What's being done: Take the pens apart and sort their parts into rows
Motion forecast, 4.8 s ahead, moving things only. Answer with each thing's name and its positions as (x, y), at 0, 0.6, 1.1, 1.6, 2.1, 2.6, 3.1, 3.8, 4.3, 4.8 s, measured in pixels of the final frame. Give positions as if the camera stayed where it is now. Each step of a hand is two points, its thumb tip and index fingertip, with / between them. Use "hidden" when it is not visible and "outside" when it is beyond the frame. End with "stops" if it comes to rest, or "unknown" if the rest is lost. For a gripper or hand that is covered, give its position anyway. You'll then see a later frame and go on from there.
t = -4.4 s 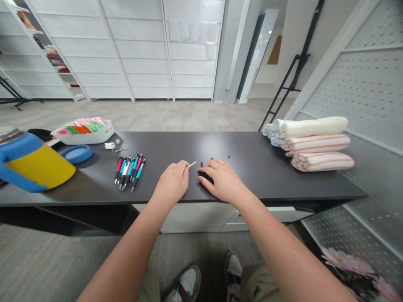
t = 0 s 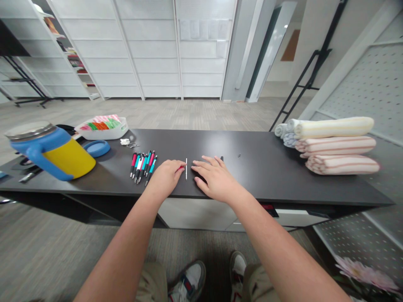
red pen barrel: (183, 167) (182, 167) (182, 167) (175, 166) (164, 169) (190, 163) (200, 167) (210, 160) hidden hidden
left hand: (183, 168)/(188, 166) (183, 168)/(187, 167) (183, 168)/(188, 165) (180, 167)/(179, 164) (167, 154)/(165, 151) (185, 158)/(179, 157) (200, 175)/(201, 171) (198, 173)/(200, 170) (196, 166)/(191, 160) (200, 178)/(201, 169)
right hand: (196, 179)/(192, 169) (197, 178)/(193, 170) (196, 178)/(195, 169) (197, 177)/(195, 170) (197, 177)/(195, 170) (198, 172)/(200, 173) (206, 165)/(203, 164) (221, 152)/(218, 154) (233, 147)/(231, 154) (199, 175)/(201, 177)

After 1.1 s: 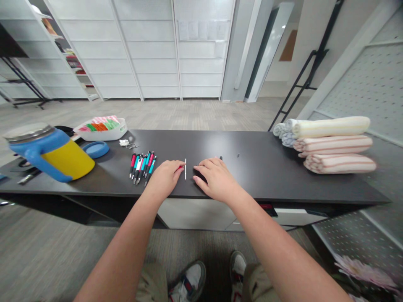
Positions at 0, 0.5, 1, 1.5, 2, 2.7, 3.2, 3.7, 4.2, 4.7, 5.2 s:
red pen barrel: (181, 167) (174, 166) (164, 170) (189, 164) (199, 167) (209, 161) hidden hidden hidden hidden hidden
left hand: (182, 168)/(187, 166) (179, 167)/(178, 164) (166, 154)/(164, 152) (183, 158)/(178, 157) (199, 175)/(200, 171) (197, 174)/(199, 170) (195, 166)/(190, 160) (199, 178)/(200, 169) (178, 160)/(177, 161) (185, 165)/(185, 168) (184, 165)/(184, 167)
right hand: (195, 178)/(194, 169) (196, 177)/(194, 170) (196, 177)/(194, 170) (197, 172)/(199, 173) (205, 165)/(202, 165) (220, 153)/(217, 154) (232, 147)/(229, 154) (198, 175)/(200, 178) (243, 163)/(244, 165) (236, 162)/(236, 163) (241, 159)/(242, 160)

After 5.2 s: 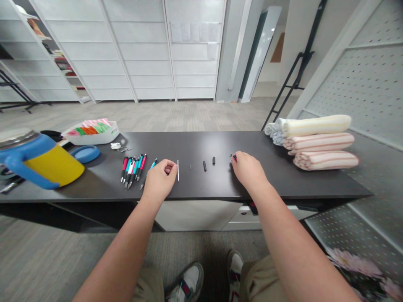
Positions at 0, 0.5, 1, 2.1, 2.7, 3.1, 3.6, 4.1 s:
red pen barrel: hidden hidden (248, 155) (248, 161) (240, 162) stops
teal pen with black grip: (152, 166) (152, 166) (152, 166) (152, 166) (150, 166) (145, 162) (153, 157) (193, 173)
left hand: (176, 167)/(176, 170) (176, 167)/(176, 169) (177, 167)/(177, 169) (177, 168)/(178, 170) (155, 171)/(150, 169) (152, 170)/(148, 172) (151, 164)/(149, 163) (192, 175)/(192, 173)
right hand: (234, 159)/(235, 160) (228, 161)/(229, 162) (242, 152)/(242, 155) (249, 158)/(250, 161) (251, 152)/(249, 154) (234, 158)/(232, 159) (228, 161)/(227, 164) (207, 168)/(212, 181)

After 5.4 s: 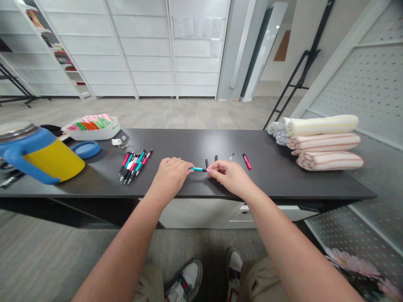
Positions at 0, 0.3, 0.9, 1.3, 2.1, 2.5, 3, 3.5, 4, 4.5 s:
teal pen with black grip: (198, 169) (198, 169) (198, 169) (198, 167) (194, 165) (190, 159) (189, 159) (190, 159) (198, 167) (200, 164)
small teal clicker piece: hidden hidden hidden (209, 165) (224, 170) (231, 173) (229, 165) (227, 158) (225, 149) (225, 149)
left hand: (193, 171)/(193, 169) (192, 171)/(193, 169) (192, 171)/(193, 169) (192, 170)/(192, 169) (189, 168)/(190, 166) (185, 164)/(185, 163) (185, 163)/(185, 162) (186, 164)/(187, 161) (192, 172)/(192, 167) (183, 163)/(183, 164)
right hand: (208, 172)/(208, 174) (209, 169)/(208, 176) (209, 171)/(207, 171) (210, 168)/(210, 168) (238, 176)/(233, 176) (236, 174)/(232, 173) (226, 149)/(226, 149) unknown

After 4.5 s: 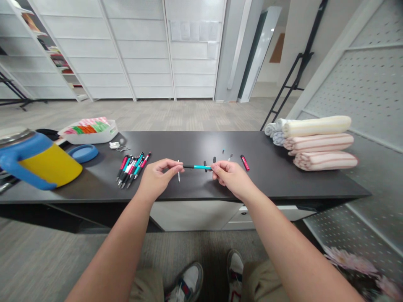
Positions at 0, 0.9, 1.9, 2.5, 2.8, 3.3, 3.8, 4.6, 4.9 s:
teal pen with black grip: (198, 167) (198, 168) (202, 171) (205, 167) (203, 170) (196, 179) (225, 154) (239, 156) (239, 156)
silver pen tip: (182, 166) (181, 165) (182, 165) (188, 168) (190, 172) hidden hidden hidden hidden
left hand: (182, 166)/(181, 166) (181, 163)/(180, 172) (182, 163)/(181, 172) (188, 170)/(187, 171) (189, 173)/(187, 175) (189, 179)/(190, 178) (187, 170)/(187, 174) stops
right hand: (211, 164)/(212, 173) (204, 172)/(204, 173) (204, 174)/(203, 171) (197, 173)/(195, 169) (192, 175)/(191, 174) (191, 181)/(187, 178) (219, 166)/(220, 166) (239, 167)/(239, 167) (241, 165)/(241, 167)

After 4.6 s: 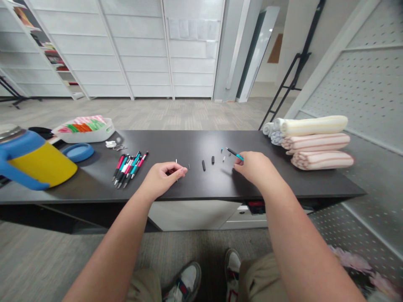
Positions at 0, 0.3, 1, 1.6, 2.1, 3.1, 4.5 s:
teal pen with black grip: (237, 155) (237, 155) (236, 147) (250, 152) (246, 149) (192, 173) (192, 173)
right hand: (237, 166)/(237, 167) (239, 164)/(239, 166) (236, 155)/(237, 154) (244, 161)/(250, 165) (236, 155)/(243, 160) (196, 176)/(193, 178) (197, 175)/(196, 177)

